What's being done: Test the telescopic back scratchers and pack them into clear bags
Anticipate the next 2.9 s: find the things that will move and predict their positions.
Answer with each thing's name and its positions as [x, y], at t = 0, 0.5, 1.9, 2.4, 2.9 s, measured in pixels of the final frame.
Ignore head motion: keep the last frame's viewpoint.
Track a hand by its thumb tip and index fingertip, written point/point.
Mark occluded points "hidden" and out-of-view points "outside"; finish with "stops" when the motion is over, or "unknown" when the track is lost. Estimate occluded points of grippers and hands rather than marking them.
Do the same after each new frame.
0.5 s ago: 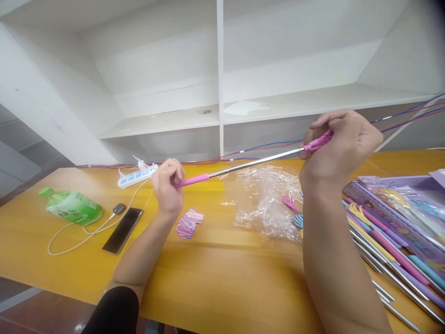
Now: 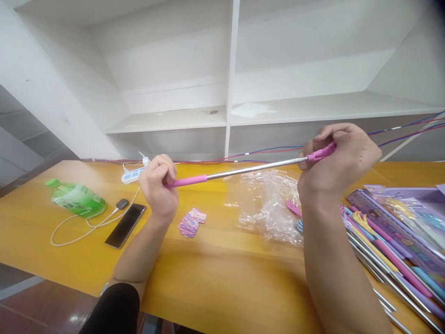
pink telescopic back scratcher: [249, 170] [227, 188] [221, 182] [209, 180] [226, 167]
left hand: [165, 161]/[169, 182] [179, 176]/[182, 194] [213, 181]/[210, 189] [196, 165]/[195, 181] [180, 160]/[181, 175]
right hand: [334, 139]/[321, 141] [281, 165]/[266, 179] [237, 179]/[237, 188] [228, 182]/[227, 188] [287, 156]/[293, 170]

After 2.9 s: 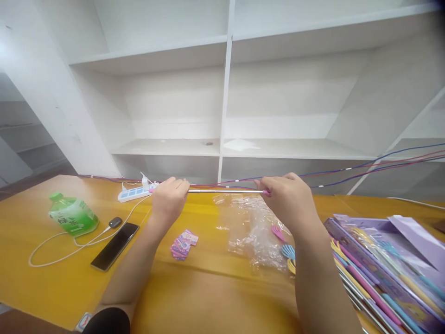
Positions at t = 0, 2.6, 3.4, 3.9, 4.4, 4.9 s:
pink telescopic back scratcher: [220, 191] [291, 193] [285, 192] [281, 192] [270, 187] [268, 188]
left hand: [182, 183]/[182, 196] [144, 172]/[133, 189] [139, 170]/[133, 188] [128, 171]/[126, 190] [166, 189]/[168, 196] [189, 194]/[190, 204]

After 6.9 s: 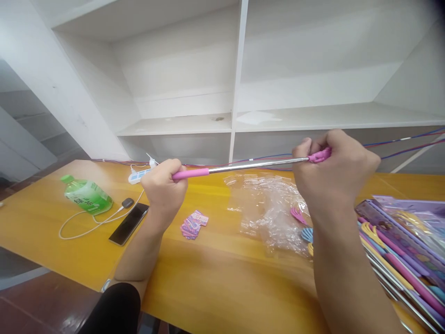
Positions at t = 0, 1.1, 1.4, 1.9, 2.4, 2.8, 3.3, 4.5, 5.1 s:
pink telescopic back scratcher: [249, 166] [246, 173] [245, 168] [248, 171] [243, 167] [234, 158] [251, 174] [253, 162] [260, 164]
clear plastic bag: hidden hidden hidden [277, 204] [282, 188] [312, 159] [344, 130] [209, 138] [166, 151]
left hand: [174, 173]/[176, 183] [230, 185]/[215, 190] [226, 182]/[216, 187] [228, 185]/[219, 187] [224, 182]/[225, 175] [214, 182]/[233, 180] [258, 202]/[258, 190] [225, 171]/[234, 178] [229, 175]/[227, 166]
right hand: [308, 144]/[318, 157] [275, 166]/[276, 154] [279, 182]/[289, 181] [282, 190]/[288, 184] [290, 173]/[292, 177] [333, 149]/[326, 153] [362, 129]/[355, 133] [233, 172]/[239, 170] [243, 166]/[245, 175]

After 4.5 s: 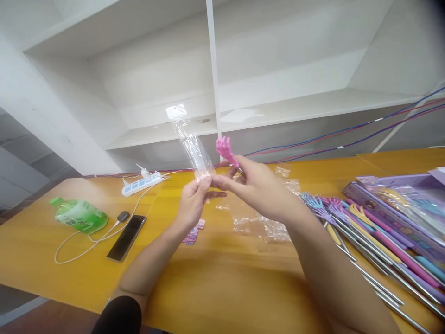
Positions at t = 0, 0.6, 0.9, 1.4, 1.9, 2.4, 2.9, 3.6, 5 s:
pink telescopic back scratcher: [235, 165] [242, 166] [253, 172] [239, 187] [249, 184] [250, 183] [250, 183] [257, 182] [221, 164]
clear plastic bag: [191, 147] [150, 165] [146, 171] [118, 179] [152, 172] [158, 173] [161, 172] [151, 173] [143, 166]
left hand: [210, 176]/[221, 181] [214, 180]/[213, 171] [210, 176]/[205, 172] [195, 170]/[198, 168] [201, 171]/[201, 168] [211, 175]/[211, 172] [211, 178]/[210, 173] [210, 174]/[206, 168] [191, 163]/[187, 161]
right hand: [216, 178]/[225, 174] [226, 170]/[230, 178] [244, 169]/[225, 162] [225, 184]/[227, 193] [229, 181]/[240, 197] [229, 181]/[222, 174] [232, 181]/[224, 176] [235, 176]/[227, 175] [243, 171]/[247, 180]

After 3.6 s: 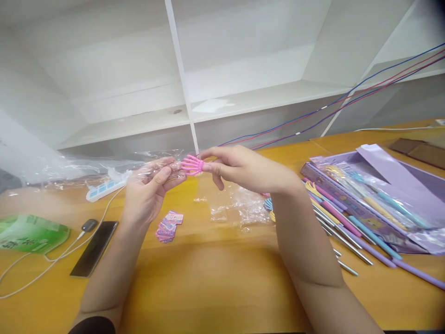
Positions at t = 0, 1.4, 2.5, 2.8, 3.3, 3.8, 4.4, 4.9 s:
pink telescopic back scratcher: [222, 171] [186, 156] [158, 173] [150, 166] [135, 171] [125, 168] [141, 163] [163, 160]
clear plastic bag: [97, 173] [85, 165] [107, 170] [91, 170] [115, 170] [116, 163] [134, 158] [160, 156]
left hand: [174, 167]/[171, 162] [151, 157]/[149, 155] [184, 178]/[186, 168] [158, 160]/[161, 158] [168, 165]/[175, 166] [173, 169]/[178, 173] [174, 168]/[178, 180] [180, 171]/[183, 172]
right hand: [199, 166]/[195, 167] [209, 161]/[215, 170] [188, 176]/[185, 151] [192, 171]/[192, 161] [186, 170]/[189, 171] [180, 194]/[179, 180] [185, 189]/[182, 195] [180, 186]/[178, 192]

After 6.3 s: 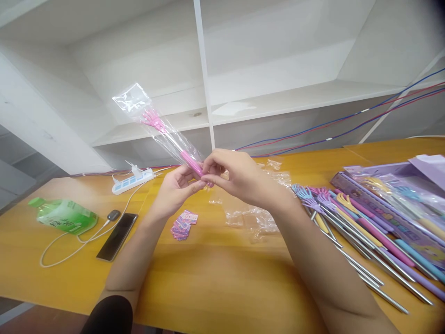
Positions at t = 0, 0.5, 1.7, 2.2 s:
pink telescopic back scratcher: [178, 148] [165, 149] [163, 143] [174, 145]
clear plastic bag: [165, 133] [148, 135] [161, 137] [170, 137]
left hand: [208, 184]/[207, 170] [204, 182]/[202, 168] [180, 173]/[181, 169] [188, 180]/[193, 174]
right hand: [205, 177]/[207, 175] [195, 181]/[210, 181] [188, 214]/[190, 208] [187, 217]/[188, 207]

